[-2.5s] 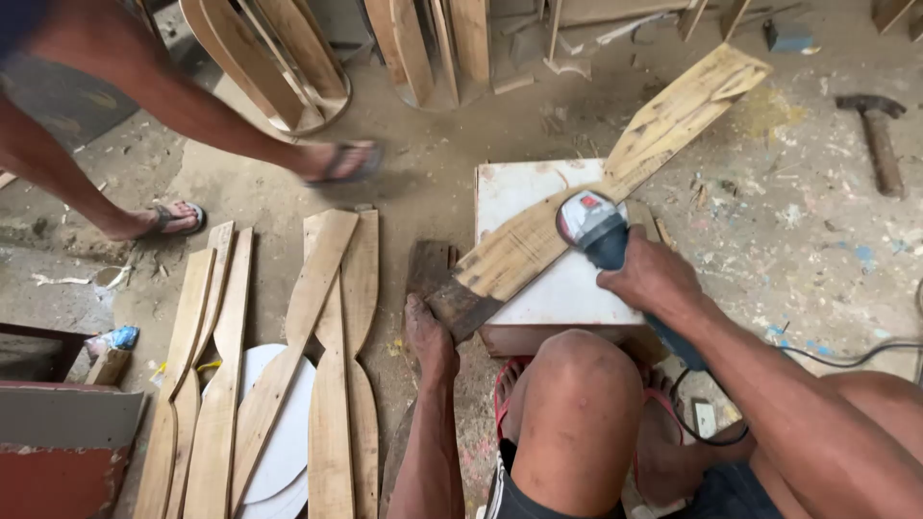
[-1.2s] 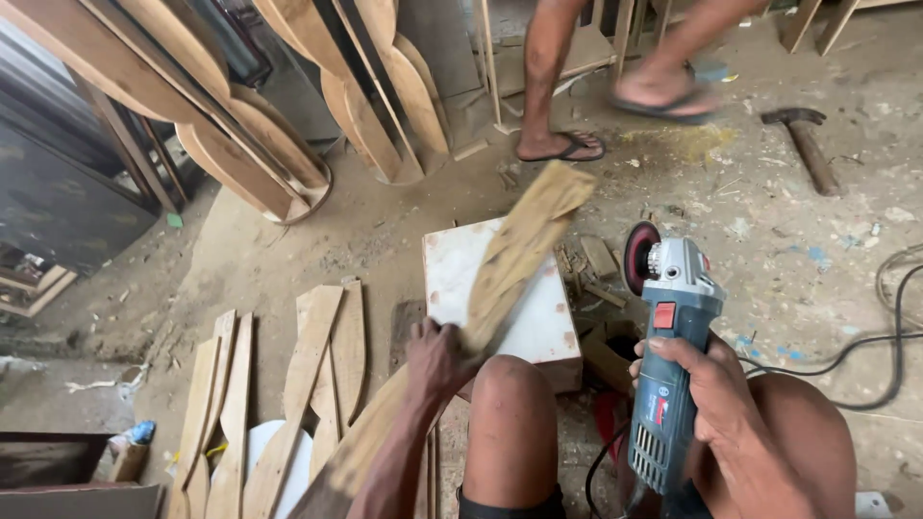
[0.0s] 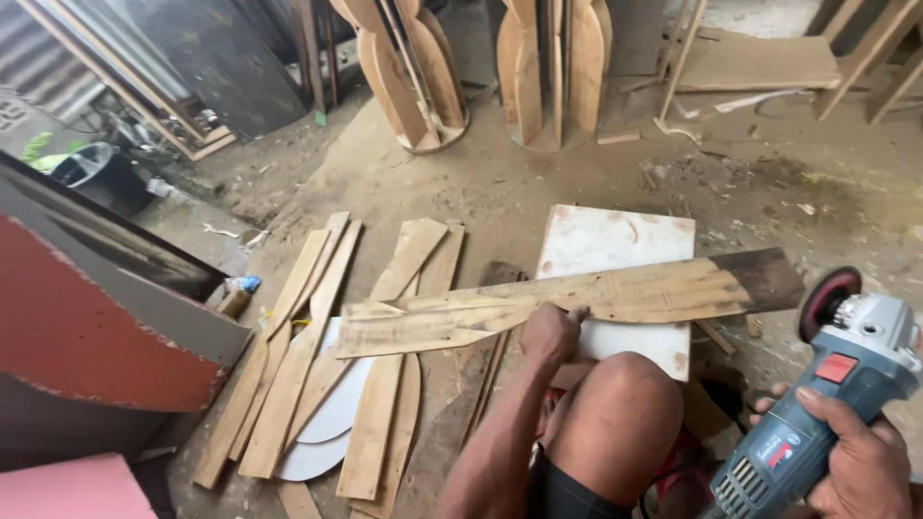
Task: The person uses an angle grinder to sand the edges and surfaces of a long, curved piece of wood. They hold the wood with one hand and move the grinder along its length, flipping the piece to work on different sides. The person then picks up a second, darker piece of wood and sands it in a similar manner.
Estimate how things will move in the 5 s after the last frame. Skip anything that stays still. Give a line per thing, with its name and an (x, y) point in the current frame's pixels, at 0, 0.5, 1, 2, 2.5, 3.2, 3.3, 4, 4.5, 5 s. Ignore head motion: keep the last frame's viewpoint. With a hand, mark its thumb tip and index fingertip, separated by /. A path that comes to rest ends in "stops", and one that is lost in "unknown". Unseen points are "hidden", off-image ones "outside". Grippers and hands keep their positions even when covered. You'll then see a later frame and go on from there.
blue angle grinder: (822, 411) (853, 418) (767, 296) (761, 270) (776, 267) (727, 287) (761, 278) (801, 298) (766, 288) (775, 288)
long curved wooden plank: (562, 303) (551, 302) (530, 328) (536, 327) (539, 325) stops
left hand: (587, 307)/(570, 341) (635, 304)/(616, 281) (624, 331)/(599, 314) stops
right hand: (812, 399)/(791, 387) (856, 405)/(826, 389) (739, 295)/(759, 280) (718, 263)/(762, 257) (734, 258)/(776, 254) (684, 286)/(726, 268) (717, 269)/(767, 262) (764, 283)/(809, 284) (724, 276)/(767, 267) (734, 270)/(781, 262)

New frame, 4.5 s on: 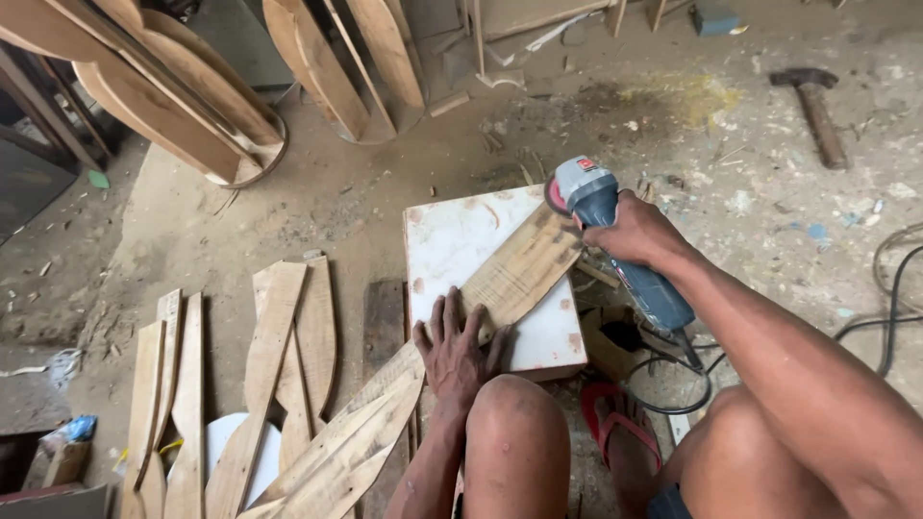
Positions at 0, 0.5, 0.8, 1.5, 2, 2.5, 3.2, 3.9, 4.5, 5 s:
blue angle grinder: (617, 238) (624, 234) (588, 247) (611, 255) (643, 248) (652, 252) (659, 254) (651, 268) (657, 265) (664, 253)
right hand: (577, 240)/(612, 214) (584, 230)/(622, 205) (553, 256)/(590, 218) (577, 268)/(603, 243) (608, 255)/(634, 229) (603, 257)/(644, 233) (620, 251)/(655, 229) (611, 269)/(649, 244) (611, 268)/(649, 245) (633, 251)/(669, 228)

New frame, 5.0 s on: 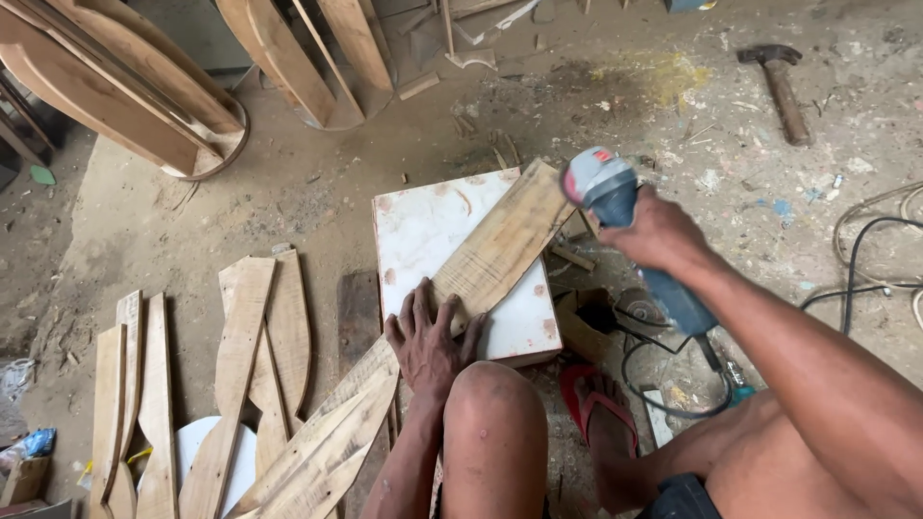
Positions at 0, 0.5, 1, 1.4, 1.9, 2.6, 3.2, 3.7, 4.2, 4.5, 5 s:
blue angle grinder: (635, 236) (650, 233) (604, 207) (671, 242) (622, 249) (618, 247) (720, 207) (608, 240) (612, 228) (603, 230) (603, 229)
long curved wooden plank: (398, 346) (397, 342) (393, 343) (396, 343) (395, 345) (383, 367) (425, 300) (430, 297) stops
left hand: (487, 317)/(455, 301) (483, 314)/(454, 299) (481, 314)/(453, 298) (483, 316)/(456, 301) (483, 318)/(455, 302) (382, 424)/(376, 357) (403, 301)/(396, 293) (418, 306)/(414, 293) (413, 306)/(420, 297) stops
right hand: (604, 235)/(639, 212) (612, 235)/(645, 214) (571, 207)/(599, 189) (631, 241)/(664, 226) (577, 250)/(619, 226) (592, 241)/(616, 228) (719, 196)/(702, 180) (567, 251)/(594, 221) (570, 234)/(605, 205) (562, 237)/(594, 209) (560, 238)/(601, 202)

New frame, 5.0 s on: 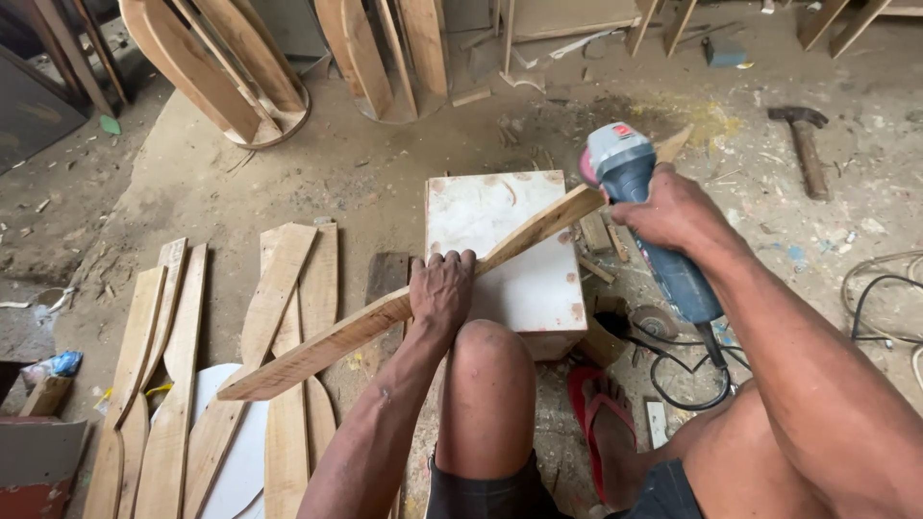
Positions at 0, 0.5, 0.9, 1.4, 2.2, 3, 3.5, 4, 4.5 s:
blue angle grinder: (649, 219) (646, 220) (655, 214) (734, 170) (743, 158) (663, 203) (763, 148) (861, 194) (779, 192)
left hand: (454, 276)/(461, 269) (455, 276)/(462, 269) (454, 275)/(460, 269) (454, 275)/(455, 270) (452, 275)/(452, 270) (446, 282)/(455, 274) (452, 272)/(455, 271) (442, 292)/(449, 258) (456, 274)/(456, 258)
right hand: (609, 221)/(648, 197) (610, 218)/(647, 198) (617, 214)/(657, 192) (701, 164)/(721, 164) (713, 145)/(733, 141) (622, 206)/(650, 185) (732, 137)/(753, 131) (897, 171)/(850, 148) (775, 193)/(750, 180)

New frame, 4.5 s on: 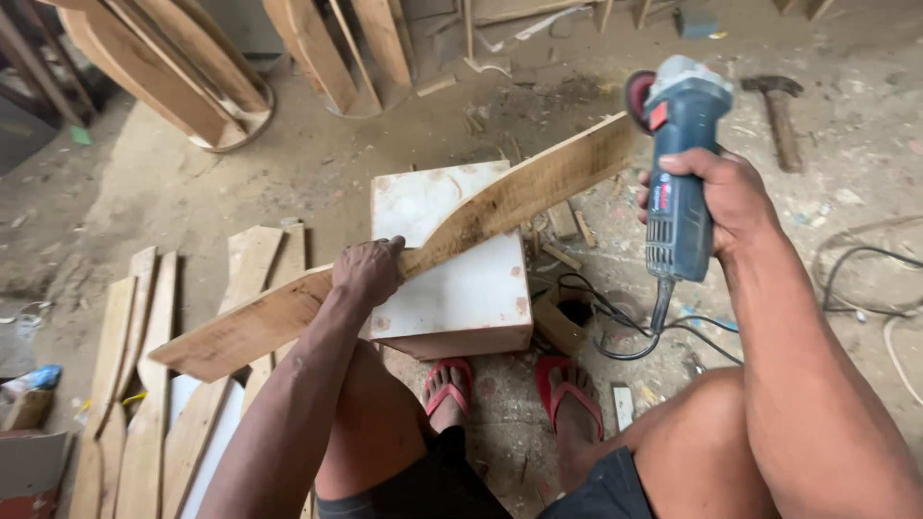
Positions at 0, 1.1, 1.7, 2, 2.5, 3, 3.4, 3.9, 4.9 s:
blue angle grinder: (682, 166) (653, 178) (541, 228) (502, 248) (481, 264) (619, 192) (679, 173) (606, 185) (505, 222)
long curved wooden plank: (411, 262) (417, 261) (429, 256) (432, 251) (433, 248) (426, 250) (391, 266) (441, 227) (444, 223)
left hand: (395, 264)/(395, 249) (396, 263)/(395, 264) (405, 251)/(405, 261) (414, 243)/(411, 259) (416, 254)/(413, 251) (407, 243)/(407, 262) (338, 307)/(333, 273) (376, 246)/(379, 242) (385, 243)/(388, 247)
right hand: (674, 166)/(659, 155) (630, 185)/(645, 160) (529, 250)/(526, 205) (491, 277)/(488, 220) (462, 297)/(467, 230) (600, 203)/(607, 179) (656, 177)/(668, 154) (590, 205)/(590, 165) (498, 246)/(483, 198)

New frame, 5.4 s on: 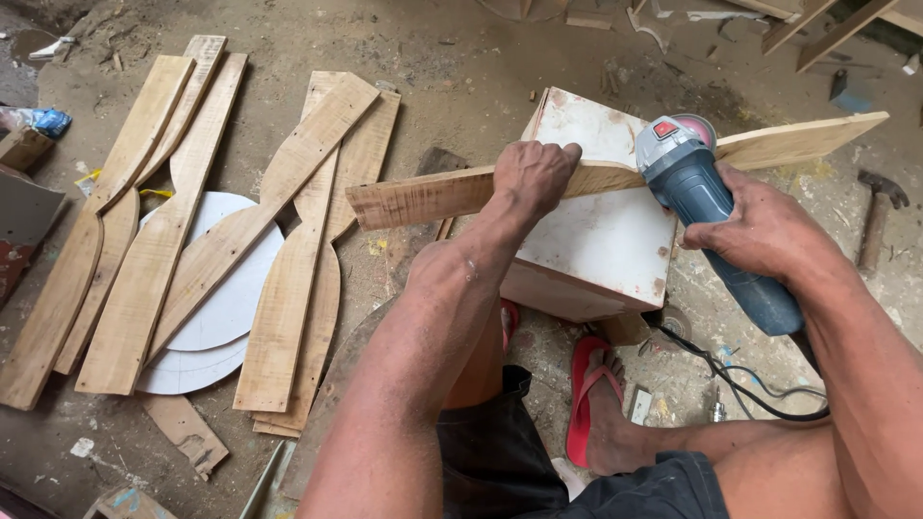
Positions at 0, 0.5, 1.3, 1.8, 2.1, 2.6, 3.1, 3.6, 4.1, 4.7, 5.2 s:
blue angle grinder: (714, 219) (723, 205) (776, 200) (712, 222) (786, 211) (857, 202) outside (758, 225) (796, 217) (910, 212) outside
long curved wooden plank: (627, 176) (626, 176) (626, 177) (639, 177) (639, 181) (633, 186) (619, 182) (622, 189) (623, 191) (620, 189) (600, 184)
left hand: (555, 160)/(553, 167) (553, 163)/(552, 169) (554, 160)/(551, 166) (542, 183)/(551, 173) (547, 170)/(553, 169) (550, 171)/(552, 163) (539, 175)/(536, 164) (532, 192)/(536, 172) (526, 196)/(536, 174) (531, 193)/(531, 169) (528, 169)/(519, 158)
right hand: (697, 246)/(700, 179) (700, 229)/(709, 172) (755, 220)/(775, 170) (678, 243)/(715, 183) (758, 225)/(772, 177) (826, 209)/(858, 177) (909, 203)/outside (719, 249)/(758, 199) (764, 223)/(789, 179) (897, 198)/(918, 193) outside

